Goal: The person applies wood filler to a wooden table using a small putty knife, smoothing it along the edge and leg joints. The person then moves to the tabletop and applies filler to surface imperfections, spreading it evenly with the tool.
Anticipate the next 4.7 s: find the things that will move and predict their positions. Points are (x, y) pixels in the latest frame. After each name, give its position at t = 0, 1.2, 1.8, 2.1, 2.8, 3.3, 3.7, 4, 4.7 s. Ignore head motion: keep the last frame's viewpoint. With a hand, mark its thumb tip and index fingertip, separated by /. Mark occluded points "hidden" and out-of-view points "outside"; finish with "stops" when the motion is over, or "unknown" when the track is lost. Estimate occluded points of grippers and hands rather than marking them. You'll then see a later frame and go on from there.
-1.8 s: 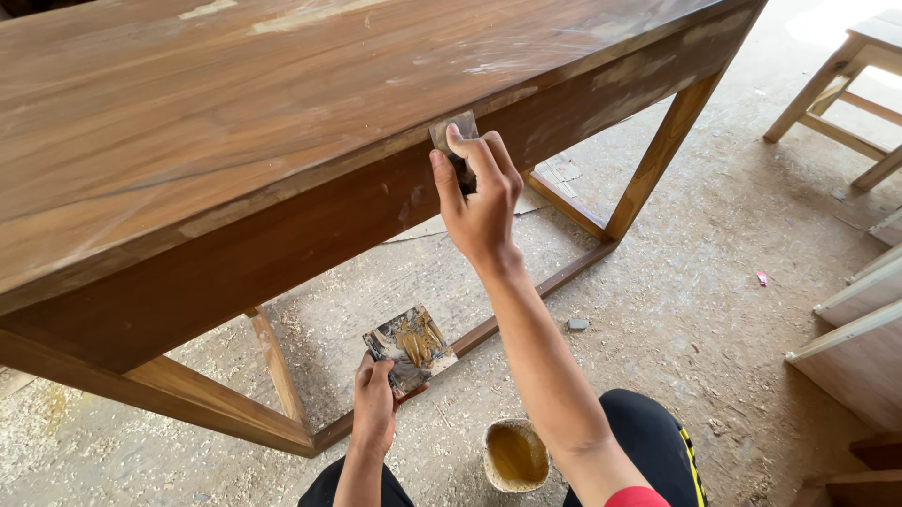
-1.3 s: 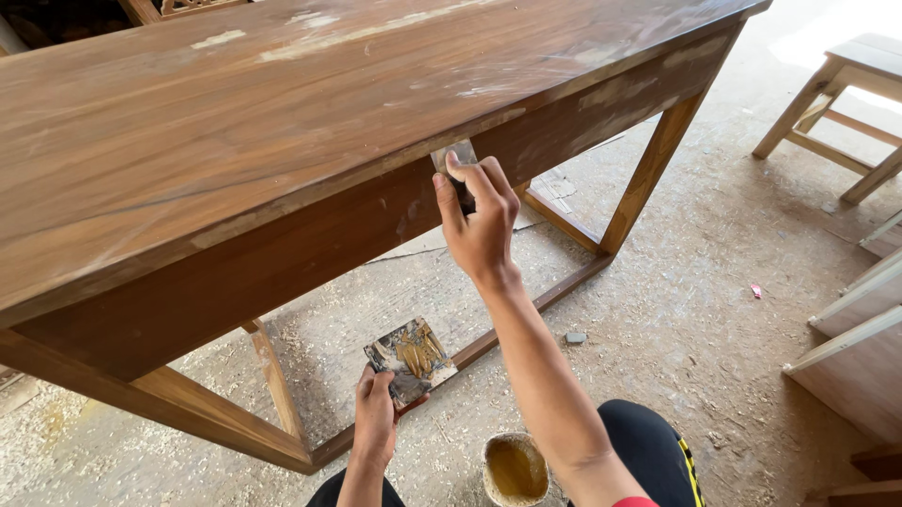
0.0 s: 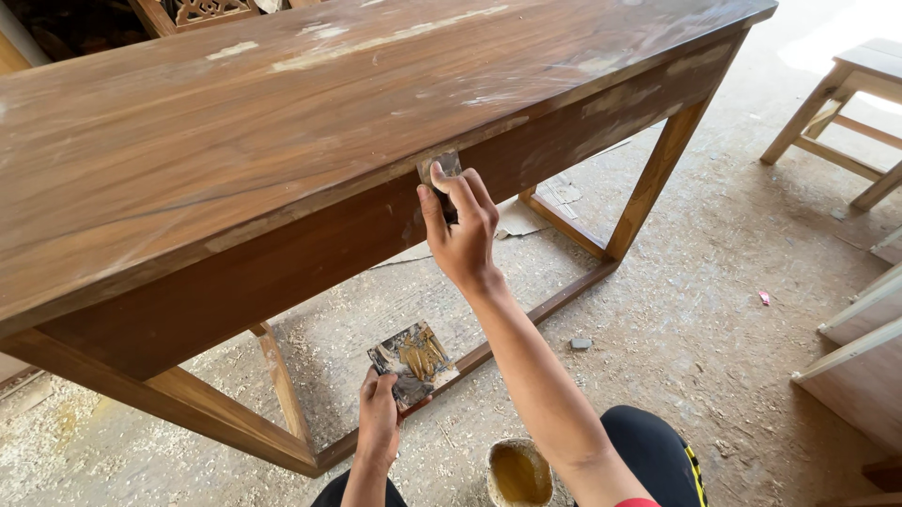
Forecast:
small putty knife: (441, 179) (444, 167) (447, 190) (447, 175) (453, 171) (446, 166) (441, 171) (427, 177) (475, 158)
right hand: (424, 186)/(432, 176) (425, 181)/(433, 171) (431, 195)/(438, 186) (429, 184)/(444, 171) (434, 174)/(447, 166) (432, 177)/(443, 170) (428, 180)/(439, 173) (412, 188)/(424, 182) (458, 166)/(464, 170)

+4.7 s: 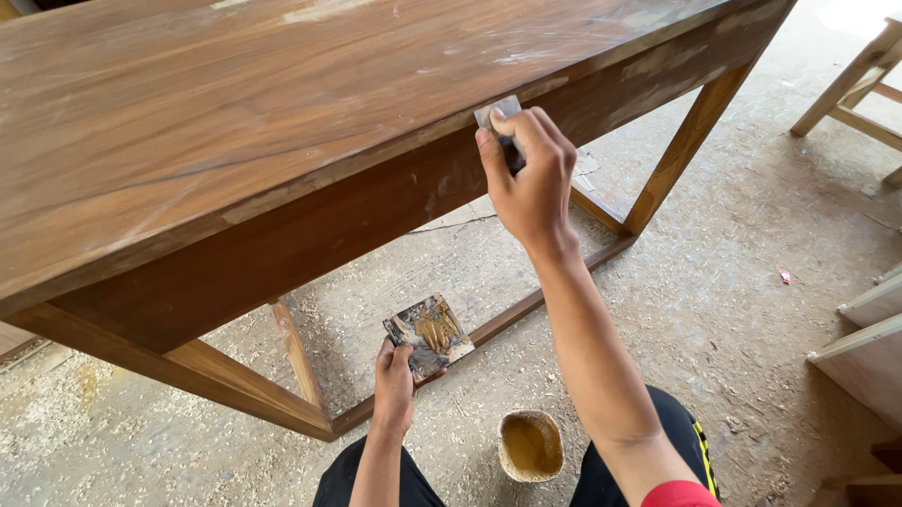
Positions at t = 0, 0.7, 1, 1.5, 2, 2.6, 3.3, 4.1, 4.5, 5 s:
small putty knife: (500, 124) (500, 119) (497, 130) (506, 152) (381, 212) (442, 186) (552, 261) (539, 338) (563, 327) (586, 314)
square metal plate smeared with filler: (428, 337) (425, 337) (426, 337) (428, 338) (420, 338) (385, 349) (411, 364) (490, 339) (513, 328) (534, 313)
left hand: (409, 347)/(421, 335) (406, 347)/(417, 332) (407, 347)/(418, 335) (406, 351)/(399, 333) (403, 346)/(410, 332) (375, 348)/(380, 339) (390, 378)/(394, 370) (471, 349)/(458, 326) (292, 282)/(179, 309) (470, 207)/(445, 167)
right hand: (482, 133)/(487, 137) (480, 129)/(492, 127) (479, 138)/(487, 138) (486, 150)/(497, 144) (380, 237)/(388, 135) (428, 201)/(440, 123) (528, 279)/(538, 249) (521, 358)/(515, 316) (542, 343)/(533, 307) (566, 327)/(557, 290)

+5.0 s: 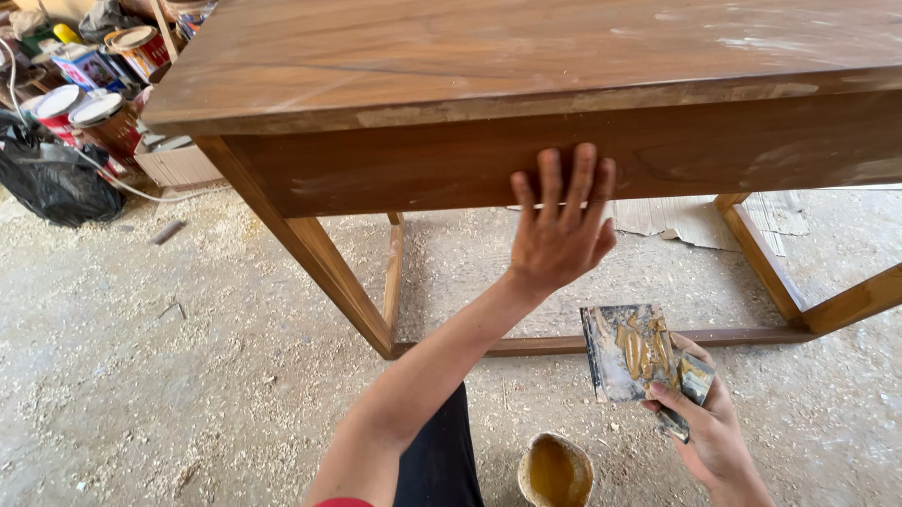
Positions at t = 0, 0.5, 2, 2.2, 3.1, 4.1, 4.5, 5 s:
small putty knife: (691, 386) (703, 392) outside outside (733, 497) (616, 416) (638, 427) (689, 413)
square metal plate smeared with filler: (629, 352) (639, 359) outside outside (653, 425) (559, 367) (578, 376) (628, 369)
left hand: (611, 210)/(603, 157) (521, 229)/(545, 202) (418, 390)/(394, 344) (485, 392)/(466, 342) (561, 395)/(578, 364) (439, 378)/(446, 328) (415, 382)/(420, 332) (422, 468)/(419, 411)
right hand: (658, 386)/(669, 343) (670, 394)/(681, 347) outside outside (678, 480)/(726, 437) (577, 412)/(611, 363) (594, 426)/(629, 372) (646, 408)/(667, 365)

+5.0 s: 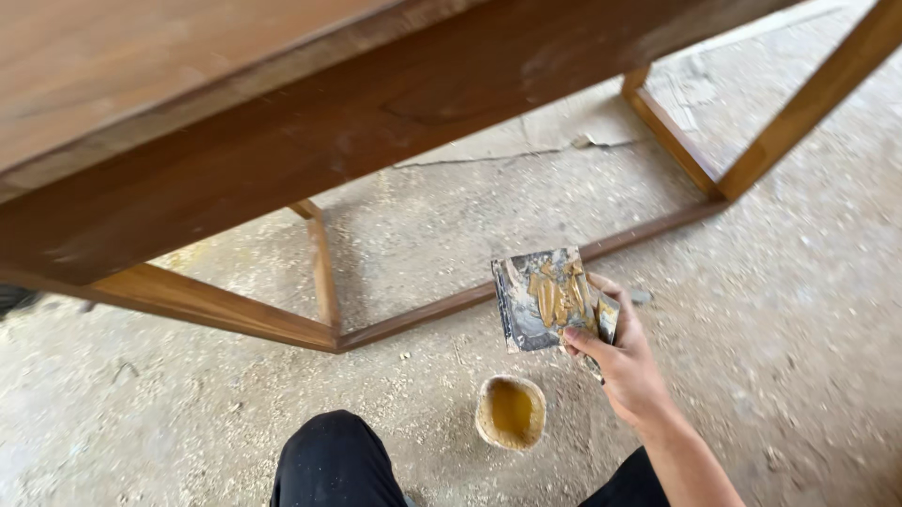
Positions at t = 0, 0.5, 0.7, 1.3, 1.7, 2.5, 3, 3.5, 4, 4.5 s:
small putty knife: (606, 323) (526, 302) (520, 340) outside outside outside outside outside (185, 472) outside
square metal plate smeared with filler: (544, 299) (479, 299) (467, 294) outside outside outside outside (78, 458) (199, 380) (208, 420)
left hand: (396, 443)/(381, 392) (418, 372)/(414, 333) (423, 354)/(430, 315) (328, 259)/(300, 200) (321, 271)/(356, 148) outside outside (117, 140)/(152, 157) (141, 114)/(157, 122) (241, 70)/(242, 26)
right hand: (566, 331)/(580, 282) (481, 308)/(484, 256) (447, 272)/(454, 223) (606, 458)/(664, 384) outside outside outside outside/(145, 479) (128, 436)/(257, 399) (131, 485)/(257, 459)

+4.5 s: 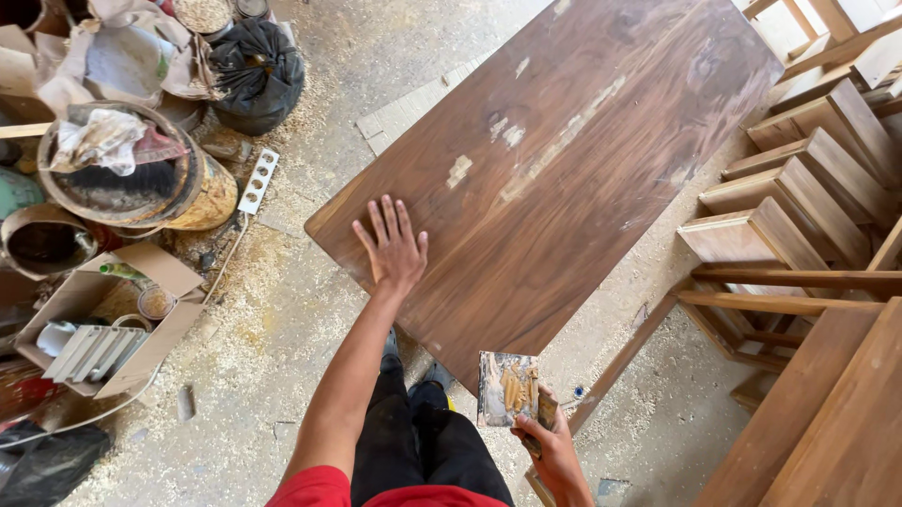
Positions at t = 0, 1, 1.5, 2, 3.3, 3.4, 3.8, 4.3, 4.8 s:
small putty knife: (544, 411) (571, 441) (573, 464) (572, 490) (693, 387) (696, 377) (724, 308) (713, 252) (756, 202)
square metal plate smeared with filler: (507, 389) (544, 401) (547, 421) (548, 446) (656, 358) (661, 350) (681, 289) (672, 240) (717, 197)
left hand: (428, 224)/(396, 188) (505, 357)/(517, 313) (531, 350)/(551, 307) (541, 349)/(559, 307) (503, 335)/(486, 298) (492, 341)/(471, 309) (480, 315)/(438, 308) (491, 239)/(446, 236) (575, 191)/(529, 188)
right hand: (523, 418)/(534, 388) (547, 435)/(565, 407) (550, 456)/(569, 430) (547, 480)/(567, 456) (671, 392)/(670, 362) (675, 381)/(674, 350) (701, 315)/(698, 283) (694, 263)/(685, 233) (731, 213)/(721, 182)

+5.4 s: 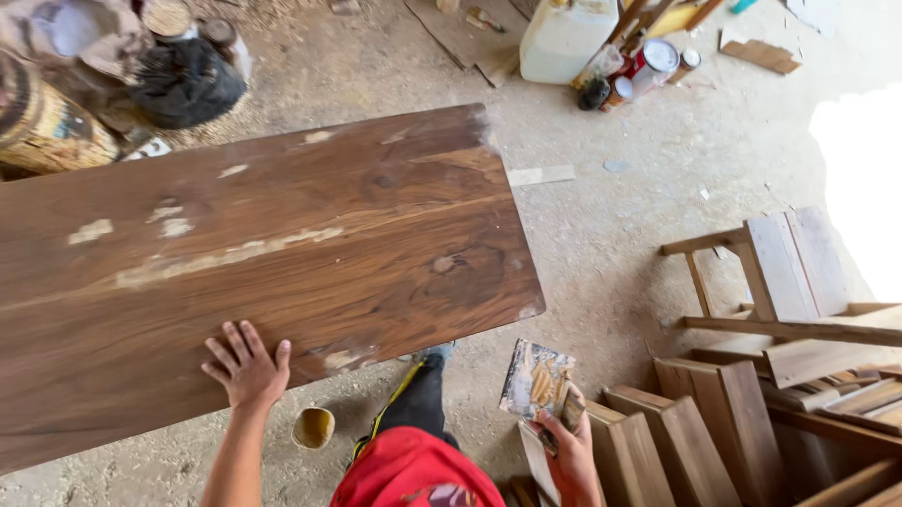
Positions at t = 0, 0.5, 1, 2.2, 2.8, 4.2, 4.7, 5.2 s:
small putty knife: (571, 413) (651, 350) (670, 263) (655, 311) (643, 323) (629, 314) (596, 290) (547, 282)
square metal plate smeared with filler: (537, 382) (614, 325) (627, 257) (612, 320) (602, 333) (587, 321) (550, 300) (488, 316)
left hand: (292, 331)/(242, 306) (451, 255)/(418, 229) (455, 254)/(411, 246) (469, 306)/(430, 293) (475, 305)/(443, 286) (482, 297)/(450, 273) (510, 311)/(508, 299) (480, 343)/(478, 323)
right hand: (545, 412)/(559, 380) (624, 354)/(629, 325) (650, 277)/(644, 246) (637, 331)/(622, 304) (627, 344)/(610, 315) (612, 332)/(598, 302) (578, 312)/(561, 281) (544, 279)/(515, 278)

